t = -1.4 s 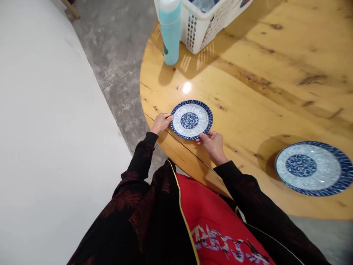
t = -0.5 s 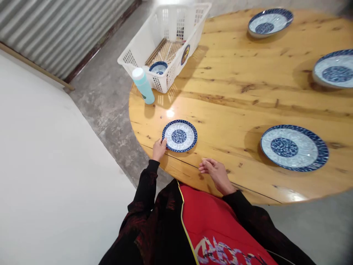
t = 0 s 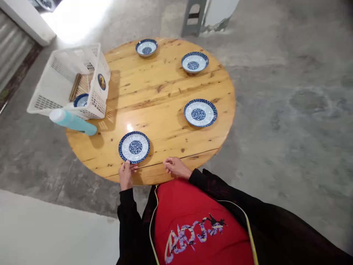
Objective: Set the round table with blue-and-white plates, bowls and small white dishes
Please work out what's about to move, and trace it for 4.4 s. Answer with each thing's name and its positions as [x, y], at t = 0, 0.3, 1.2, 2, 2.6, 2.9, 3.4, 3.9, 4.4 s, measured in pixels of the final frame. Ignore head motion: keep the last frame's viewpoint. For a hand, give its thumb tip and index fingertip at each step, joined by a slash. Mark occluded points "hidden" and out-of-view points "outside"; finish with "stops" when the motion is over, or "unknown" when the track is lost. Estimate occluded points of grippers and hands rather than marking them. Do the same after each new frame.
left hand: [129, 158]/[132, 163] [130, 158]/[132, 163] [130, 159]/[132, 162] [129, 160]/[131, 164] [126, 158]/[127, 162] [125, 158]/[128, 162] [122, 162]/[126, 166] [130, 156]/[133, 160] [132, 158]/[134, 160]
right hand: [164, 165]/[165, 166] [165, 169]/[165, 171] [162, 169]/[165, 170] [148, 150]/[149, 152] [146, 147]/[146, 150] [144, 148]/[145, 151] [155, 147]/[157, 151] [165, 149]/[166, 151] [167, 150]/[168, 151]

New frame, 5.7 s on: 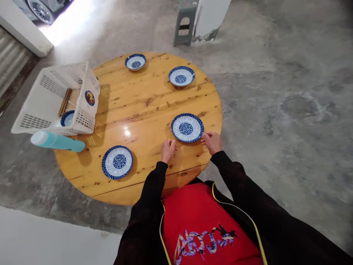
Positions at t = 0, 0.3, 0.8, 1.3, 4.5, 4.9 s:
left hand: [174, 140]/[176, 144] [179, 137]/[180, 141] [179, 140]/[181, 144] [178, 140]/[181, 144] [140, 168]/[151, 150] [142, 168]/[150, 155]
right hand: [202, 134]/[203, 135] [199, 134]/[199, 136] [199, 138]/[200, 139] [199, 138]/[199, 139] [188, 85]/[190, 86] [188, 85]/[188, 85]

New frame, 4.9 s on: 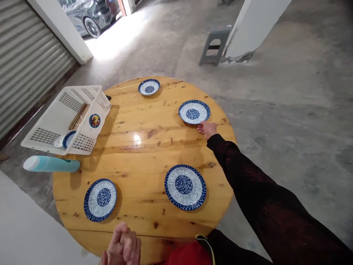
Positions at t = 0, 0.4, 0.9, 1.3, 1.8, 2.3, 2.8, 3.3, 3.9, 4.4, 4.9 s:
blue-and-white plate: [194, 112] [195, 112] [195, 112] [195, 112] [195, 112] [195, 112] [195, 112] [199, 112] [201, 112] [203, 111] [201, 105]
left hand: [101, 255]/[122, 230] [117, 246]/[134, 225] [155, 250]/[164, 240] outside/[221, 256] [337, 228]/[318, 227] [253, 147]/[251, 152] [215, 120]/[218, 125] [205, 119]/[210, 124] [205, 120]/[210, 123] [207, 123]/[214, 124] unknown
right hand: [201, 123]/[200, 123] [210, 131]/[211, 134] [262, 255]/[262, 256] [267, 234]/[265, 233] [325, 216]/[316, 214] [298, 162]/[291, 165] [274, 121]/[272, 125] [230, 91]/[228, 95] [208, 103]/[207, 107] [208, 102]/[207, 106] [210, 87]/[212, 95]

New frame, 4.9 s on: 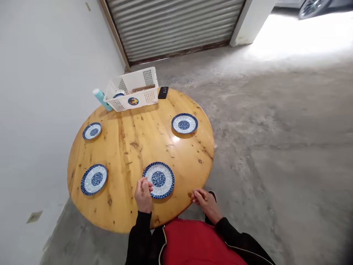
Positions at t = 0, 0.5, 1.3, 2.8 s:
right hand: [193, 190]/[193, 196] [272, 173]/[265, 176] [275, 117]/[270, 124] [195, 69]/[193, 78]

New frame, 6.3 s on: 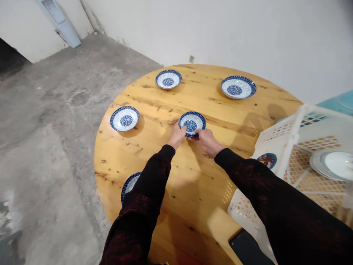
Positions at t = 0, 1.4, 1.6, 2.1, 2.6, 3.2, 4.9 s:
left hand: [187, 127]/[185, 123] [78, 180]/[85, 179] [60, 234]/[67, 233] [68, 253]/[74, 253] [38, 199]/[45, 199] [75, 149]/[82, 151] unknown
right hand: [193, 132]/[193, 128] outside outside outside [82, 253]/[97, 246] [95, 210]/[109, 207] unknown

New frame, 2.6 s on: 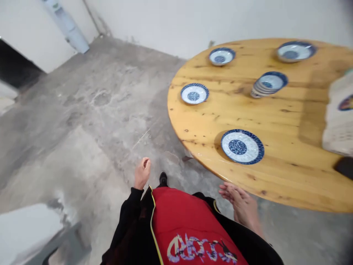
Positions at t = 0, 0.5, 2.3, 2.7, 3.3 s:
blue-and-white bowl: hidden hidden hidden [294, 107] [251, 145]
left hand: [151, 160]/[153, 161] [187, 109]/[188, 111] unknown
right hand: [228, 185]/[226, 186] [249, 140]/[244, 145] unknown

